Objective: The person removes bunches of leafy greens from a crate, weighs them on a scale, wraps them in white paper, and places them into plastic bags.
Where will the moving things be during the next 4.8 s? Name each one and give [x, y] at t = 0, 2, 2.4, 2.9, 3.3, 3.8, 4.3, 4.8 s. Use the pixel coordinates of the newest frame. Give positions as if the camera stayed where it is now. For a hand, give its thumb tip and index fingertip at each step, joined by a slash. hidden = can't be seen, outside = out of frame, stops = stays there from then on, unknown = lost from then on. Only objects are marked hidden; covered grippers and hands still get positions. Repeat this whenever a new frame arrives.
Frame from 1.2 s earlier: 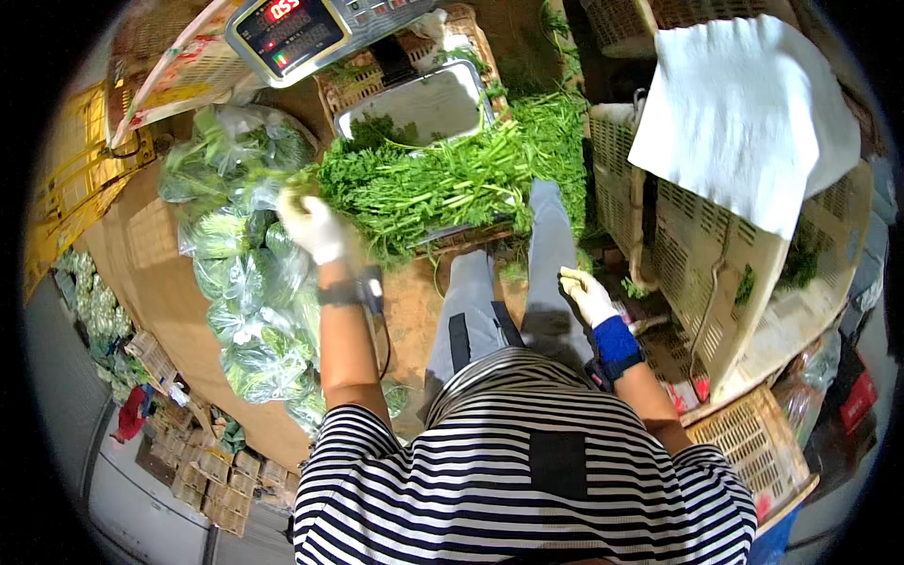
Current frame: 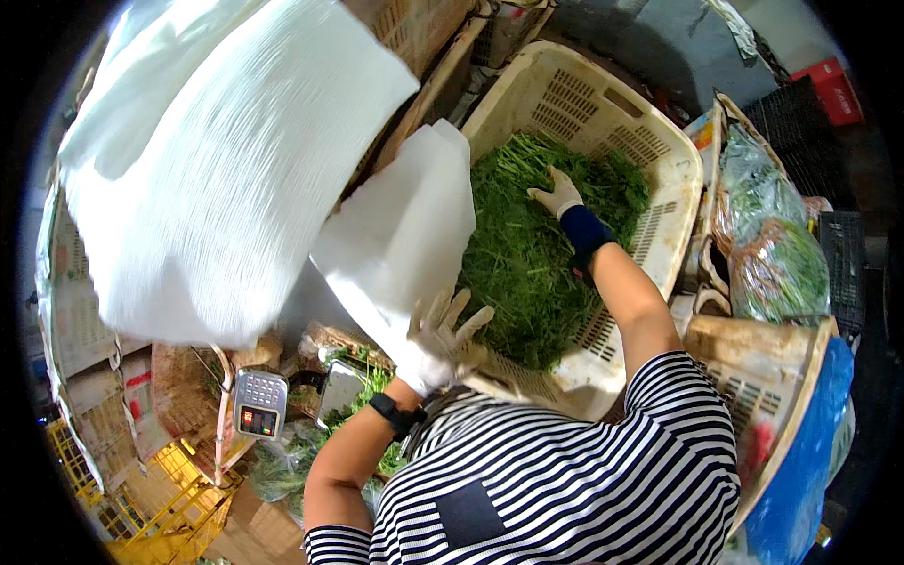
bunch of leafy greens: hidden [627, 191] [701, 175] [449, 403] [349, 438] [300, 438] [294, 402] [304, 414]
left hand: [494, 363]/[488, 314] [468, 333]/[460, 318] [474, 331]/[470, 308] [472, 430]/[520, 340] [405, 470]/[408, 422] [322, 467]/[318, 449] [305, 412]/[313, 401] [306, 414]/[314, 406]
right hand: [529, 191]/[551, 166] [623, 196]/[638, 172] [773, 174]/[767, 155] [567, 417]/[562, 360] [496, 453]/[473, 408] [496, 308]/[489, 283] [581, 238]/[583, 213] [573, 250]/[573, 227]

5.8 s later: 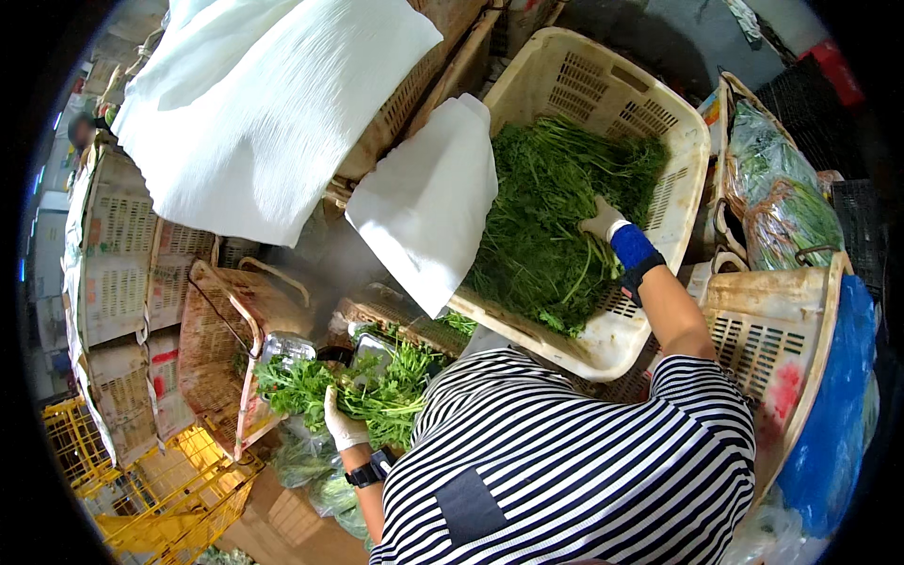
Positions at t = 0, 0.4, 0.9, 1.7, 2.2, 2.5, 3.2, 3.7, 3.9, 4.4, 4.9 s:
bunch of leafy greens: [328, 393] [323, 409] [323, 452] [326, 433] [329, 440] [334, 441] [336, 422] [341, 432] [337, 437] [341, 437] [334, 425]
bunch of thick-stemmed greens: [582, 229] [582, 225] [648, 207] [580, 333] [579, 333] [579, 333] [579, 333] [579, 333] [579, 333] [579, 333] [630, 313]
small bunch of leafy greens: hidden hidden hidden hidden hidden [573, 176] [621, 183] [567, 248] [584, 237] [641, 270] [664, 262]
left hand: [328, 388]/[335, 377] [324, 405]/[331, 396] [321, 450]/[328, 442] [330, 430]/[340, 422] [332, 436]/[342, 427] [338, 441]/[346, 434] [340, 420]/[350, 414] [345, 427]/[356, 421] [344, 435]/[353, 426] [343, 433]/[354, 425] [336, 421]/[345, 412]
right hand: [580, 224]/[596, 191] [592, 225]/[609, 211] [683, 240]/[694, 217] [608, 327]/[610, 319] [590, 199]/[589, 183] [575, 188]/[578, 176] [647, 179]/[647, 188] [560, 308]/[566, 259] [593, 272]/[606, 260] [660, 258]/[643, 260] [672, 260]/[665, 260]

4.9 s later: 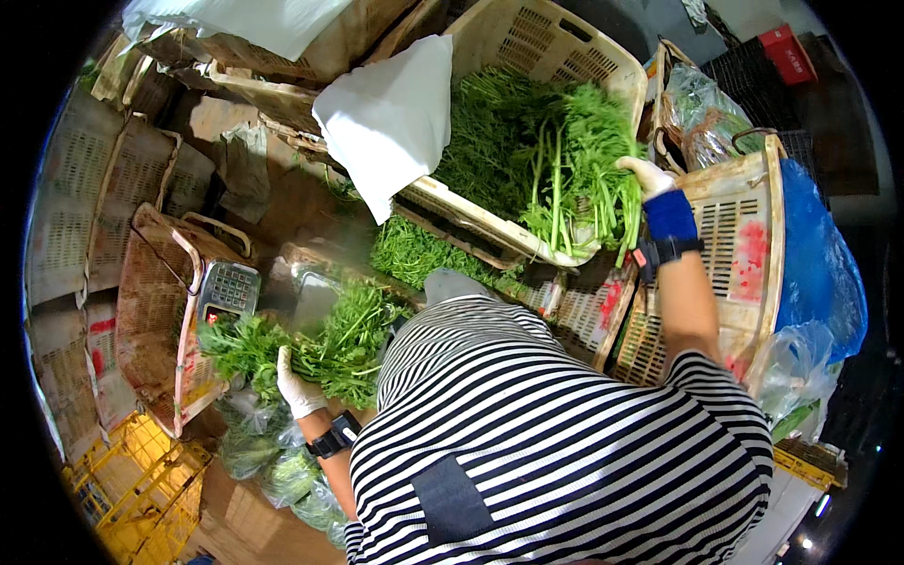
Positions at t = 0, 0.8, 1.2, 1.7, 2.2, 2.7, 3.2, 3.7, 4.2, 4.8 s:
bunch of leafy greens: [280, 356] [476, 159] [572, 198] [580, 191] [497, 171] [444, 124] [255, 233] [262, 399] [314, 462] [334, 454]
bunch of thick-stemmed greens: [590, 177] [612, 191] [641, 203] [674, 200] [584, 212] [538, 220] [547, 218] hidden hidden hidden
left hand: [281, 349]/[291, 339] [521, 182]/[533, 178] [579, 234]/[561, 228] [578, 212]/[569, 211] [521, 201]/[526, 208] [450, 160]/[460, 160] [278, 381]/[288, 304] [292, 479]/[287, 440] [320, 507]/[296, 473] [354, 503]/[331, 471]
right hand: [618, 159]/[611, 162] [635, 224]/[619, 208] [642, 230]/[630, 217] [698, 229]/[680, 220] [537, 237]/[535, 218] [526, 213]/[533, 175] [561, 156]/[561, 139] [268, 364]/[248, 374] [292, 386]/[265, 403] [328, 460]/[324, 460]

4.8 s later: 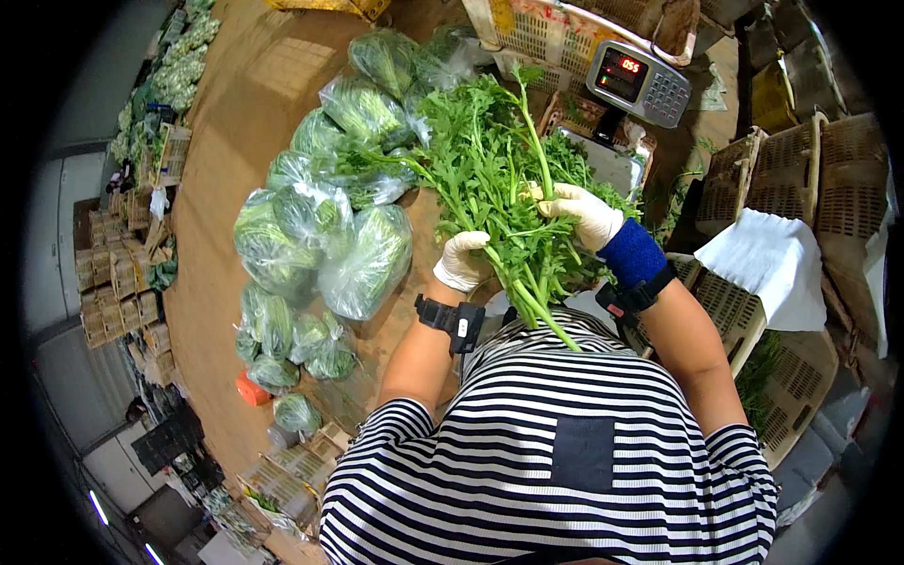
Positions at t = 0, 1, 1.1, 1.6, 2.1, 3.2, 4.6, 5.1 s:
bunch of leafy greens: [487, 191] [490, 198] [486, 192] [472, 197] [553, 194] [583, 198] stops
bunch of thick-stemmed greens: [714, 410] [714, 410] [714, 410] [714, 410] [714, 410] [714, 410] [714, 410] [691, 409]
left hand: [484, 237]/[516, 203] [490, 254]/[500, 229] [488, 243]/[499, 229] [493, 245]/[495, 221] [488, 268]/[483, 283] [414, 295]/[412, 292] [589, 198]/[569, 173] [566, 189]/[565, 203]
right hand: [542, 204]/[526, 193] [544, 220]/[527, 203] [551, 217]/[532, 196] [514, 255]/[501, 207] [595, 224]/[586, 189] [569, 284]/[567, 259] [704, 346]/[705, 328] [699, 386]/[700, 405]

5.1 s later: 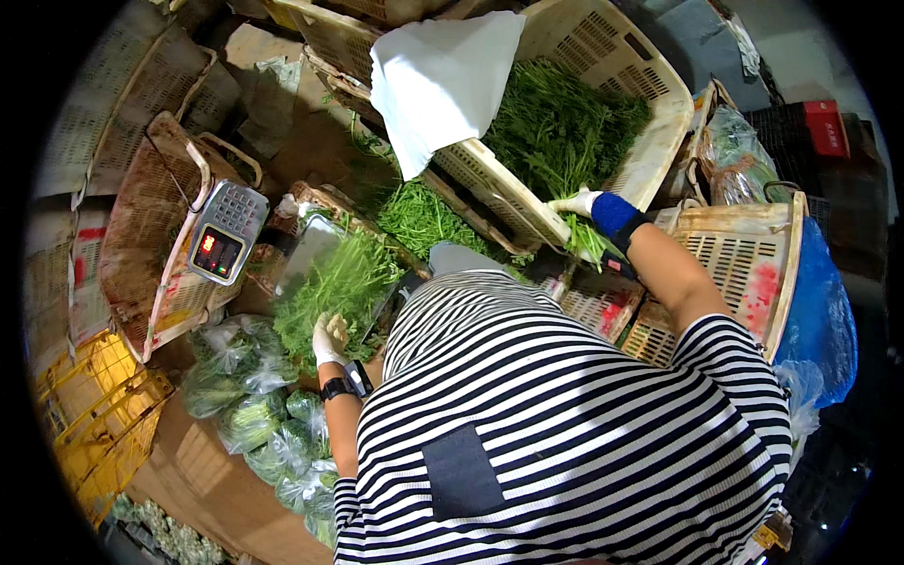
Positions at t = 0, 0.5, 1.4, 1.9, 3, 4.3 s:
bunch of thick-stemmed greens: [579, 212] [650, 151] [438, 127] [251, 292] [330, 298] [330, 298]
left hand: [321, 315]/[335, 314] [307, 275]/[312, 266] [504, 181]/[518, 154] [272, 324]/[264, 301] [346, 310]/[359, 303] [391, 433]/[397, 429]
right hand: [552, 204]/[581, 193] [665, 193]/[650, 191] [540, 237]/[538, 189] [437, 291]/[421, 286] [661, 114]/[642, 112] [357, 313]/[361, 311]

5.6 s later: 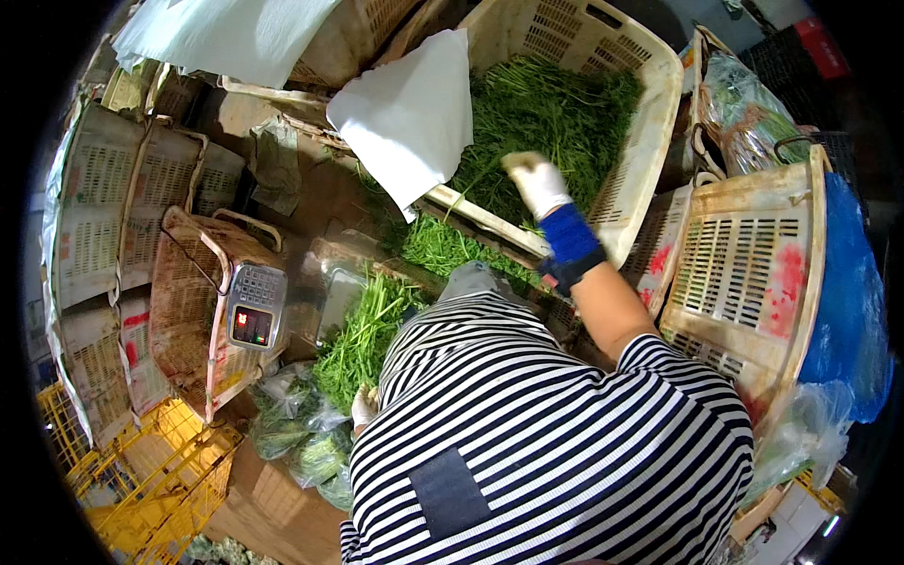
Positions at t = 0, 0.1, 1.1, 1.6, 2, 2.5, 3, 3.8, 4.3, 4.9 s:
loose bunch of leafy greens: hidden hidden [576, 149] [561, 133] [655, 90] [409, 210] [295, 336] [313, 375] [369, 339] [367, 349]
single leafy stalk: hidden hidden hidden hidden hidden hidden hidden hidden [379, 296] [393, 313]
left hand: [359, 388]/[365, 383] [345, 371]/[348, 367] [471, 202]/[475, 188] [483, 274]/[488, 232] [419, 264]/[417, 236] [477, 259]/[484, 216] [293, 317]/[309, 292] [303, 362]/[303, 352] [368, 356]/[388, 351] [399, 361]/[405, 353]
right hand: [503, 164]/[514, 161] [547, 152]/[583, 148] [568, 164]/[579, 161] [550, 140]/[570, 145] [669, 97]/[657, 88] [421, 171]/[402, 172] [413, 348]/[405, 318] [356, 316]/[348, 309] [399, 261]/[395, 261] [411, 278]/[410, 274]

